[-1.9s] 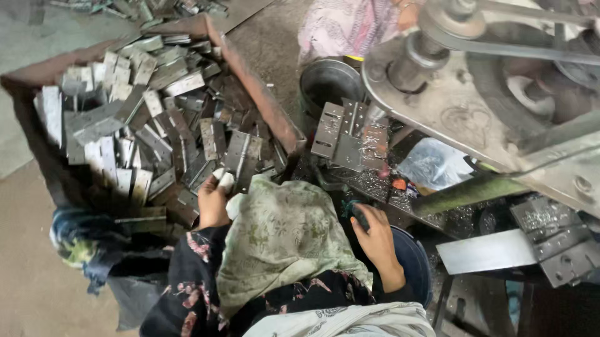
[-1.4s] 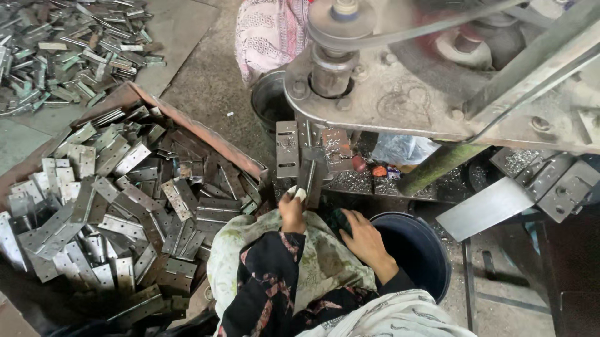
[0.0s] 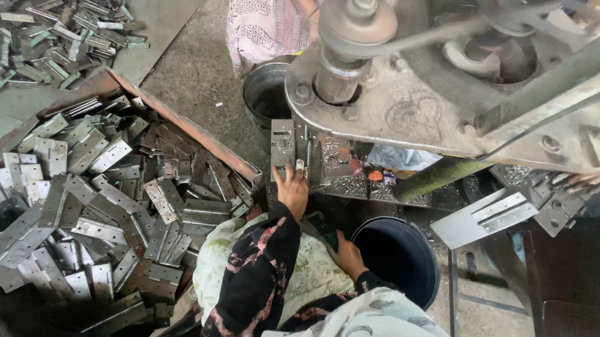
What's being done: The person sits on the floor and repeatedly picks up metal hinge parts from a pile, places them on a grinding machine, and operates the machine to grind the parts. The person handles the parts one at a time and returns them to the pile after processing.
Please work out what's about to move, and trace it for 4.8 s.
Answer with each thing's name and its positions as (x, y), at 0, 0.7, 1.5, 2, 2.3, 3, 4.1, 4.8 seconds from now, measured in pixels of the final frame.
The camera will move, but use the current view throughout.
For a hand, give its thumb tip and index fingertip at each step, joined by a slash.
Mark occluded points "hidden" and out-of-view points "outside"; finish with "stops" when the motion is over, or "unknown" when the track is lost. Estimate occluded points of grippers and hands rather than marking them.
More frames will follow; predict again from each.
steel butt hinge: (308, 157) (308, 154) (315, 149) (317, 146) (319, 140) (318, 133) (340, 187) (320, 165)
machine lever with dark green wrapped handle: (328, 237) (331, 234) (337, 233) (336, 235) (344, 235) (345, 233) hidden hidden
left hand: (305, 187)/(302, 180) (307, 175)/(302, 168) (315, 171)/(309, 167) (315, 160)/(312, 152) (314, 154)/(310, 147) (316, 146)/(310, 142) (321, 182)/(318, 172) (317, 193)/(315, 173)
right hand: (324, 245)/(336, 228) (330, 241)/(341, 225) (334, 240)/(345, 222) (330, 242)/(341, 225) (340, 239)/(351, 223) (342, 238)/(352, 223) (351, 198)/(353, 189) (328, 197)/(322, 173)

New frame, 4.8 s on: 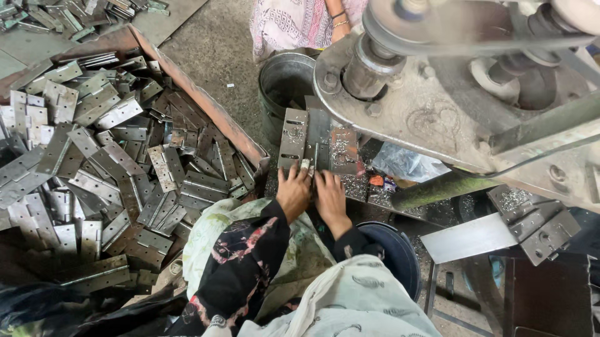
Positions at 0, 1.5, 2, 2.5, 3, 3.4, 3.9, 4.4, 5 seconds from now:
steel butt hinge: (316, 162) (318, 153) (319, 147) (321, 136) (318, 126) (314, 117) stops
steel butt hinge: hidden hidden hidden hidden hidden hidden (175, 157) (168, 140) (313, 154)
machine lever with dark green wrapped handle: hidden (327, 236) (329, 238) (326, 238) (326, 237) (343, 222) (348, 223) (336, 224) (326, 223)
left hand: (309, 190)/(309, 170) (309, 176)/(306, 169) (313, 166)/(311, 160) (317, 159)/(311, 156) (315, 156)/(312, 147) (275, 153)/(270, 139) (189, 170)/(165, 157) (175, 149)/(151, 140) (313, 192)/(317, 173)
right hand: (319, 195)/(317, 171) (325, 246)/(338, 228) (326, 247)/(339, 228) (323, 245)/(337, 228) (319, 240)/(331, 224) (338, 230)/(347, 216) (343, 230)/(357, 214) (334, 232)/(345, 219) (323, 232)/(335, 217)

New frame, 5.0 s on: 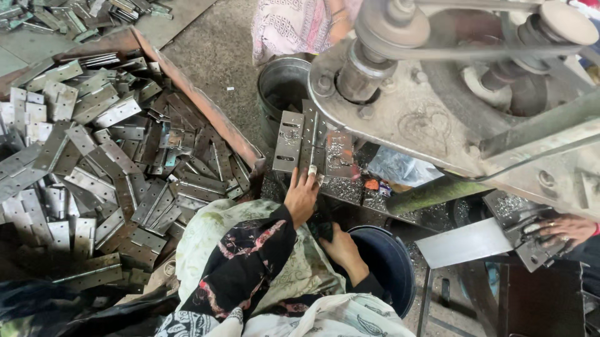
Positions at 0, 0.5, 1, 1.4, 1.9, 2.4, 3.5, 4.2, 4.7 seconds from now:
steel butt hinge: (312, 161) (315, 152) (311, 146) (317, 148) (319, 140) (320, 133) (310, 172) (347, 176) (315, 163)
machine lever with dark green wrapped handle: (323, 230) (325, 234) (323, 240) (323, 242) (324, 245) (330, 243) (327, 227) hidden hidden
left hand: (311, 198)/(315, 180) (311, 179)/(321, 169) (314, 181)/(308, 166) (315, 171)/(308, 165) (317, 160)/(314, 152) (316, 149)/(313, 141) (303, 193)/(303, 180) (321, 170)/(325, 160) (307, 186)/(306, 176)
right hand: (321, 240)/(333, 225) (321, 244)/(335, 227) (317, 244)/(331, 226) (314, 244)/(327, 226) (320, 247)/(332, 232) (323, 250)/(334, 238) (322, 236)/(334, 224) (354, 187)/(360, 180) (317, 203)/(323, 181)

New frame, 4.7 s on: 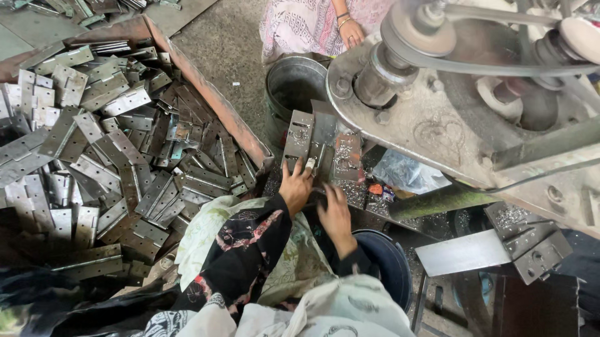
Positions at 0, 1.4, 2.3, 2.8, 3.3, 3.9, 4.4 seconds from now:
steel butt hinge: (320, 164) (323, 148) (324, 140) (326, 130) (326, 121) stops
machine lever with dark green wrapped handle: hidden (330, 237) (323, 245) (330, 245) (332, 238) (346, 237) (334, 235)
left hand: (309, 186)/(309, 176) (320, 169)/(315, 163) (324, 159)/(321, 148) (324, 156)/(320, 147) (314, 163)/(312, 152) (230, 180)/(232, 179) (215, 172)/(221, 165)
right hand: (319, 203)/(326, 181) (326, 244)/(338, 230) (315, 247)/(326, 230) (324, 250)/(336, 234) (325, 241)/(336, 225) (341, 244)/(352, 230) (331, 242)/(343, 227)

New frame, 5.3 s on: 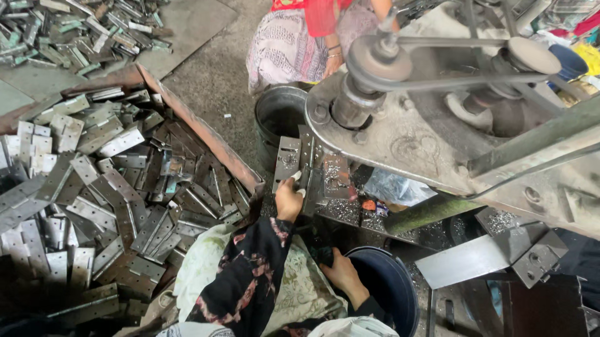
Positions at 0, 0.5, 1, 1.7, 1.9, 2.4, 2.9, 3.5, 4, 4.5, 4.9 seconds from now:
steel butt hinge: (310, 190) (312, 189) (316, 174) (321, 171) (320, 169) (319, 170) (322, 162) (320, 154) (315, 156) (299, 195) (310, 200)
machine lever with dark green wrapped handle: (323, 256) (327, 254) (325, 263) (330, 261) (334, 259) (326, 261) (327, 266) (329, 267) (328, 259) (321, 247) (322, 230)
left hand: (300, 190)/(295, 178) (311, 220)/(306, 200) (313, 201)/(312, 189) (320, 197)/(315, 190) (321, 195)/(315, 187) (317, 191)/(313, 184) (320, 182)/(317, 176) (316, 170)/(314, 165) (312, 172)/(308, 165) (295, 213)/(296, 199) (306, 208)/(309, 197)
right hand: (322, 266)/(334, 250) (324, 265)/(335, 240) (319, 265)/(330, 244) (323, 266)/(336, 248) (330, 264)/(341, 247) (316, 264)/(328, 245) (320, 267)/(330, 252) (323, 270)/(335, 254) (324, 267)/(336, 252) (318, 257)/(330, 245) (324, 237)/(334, 223)

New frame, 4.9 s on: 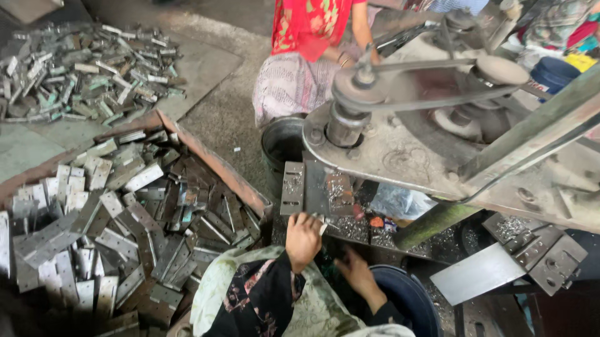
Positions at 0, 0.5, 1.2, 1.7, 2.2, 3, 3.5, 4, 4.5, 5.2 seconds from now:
steel butt hinge: (319, 225) (338, 218) (322, 207) (321, 200) (321, 194) (321, 178) stops
machine lever with dark green wrapped handle: (334, 255) (336, 268) (340, 288) (344, 282) (346, 289) (346, 289) (350, 279) (345, 281) (359, 274) (359, 276)
left hand: (315, 233)/(318, 222) (310, 215)/(303, 200) (318, 228)/(318, 217) (321, 220)/(317, 210) (323, 216)/(319, 210) (323, 201)/(318, 195) (322, 205)/(318, 197) (298, 204)/(294, 190) (214, 248)/(212, 238) (238, 247)/(240, 245)
right hand: (336, 262)/(345, 247) (354, 235)/(358, 221) (336, 296)/(347, 270) (341, 295)/(350, 273) (341, 295)/(353, 276) (343, 296)/(351, 279) (346, 287)/(356, 269) (338, 285)/(345, 266) (356, 283)/(367, 265) (357, 285)/(367, 268)

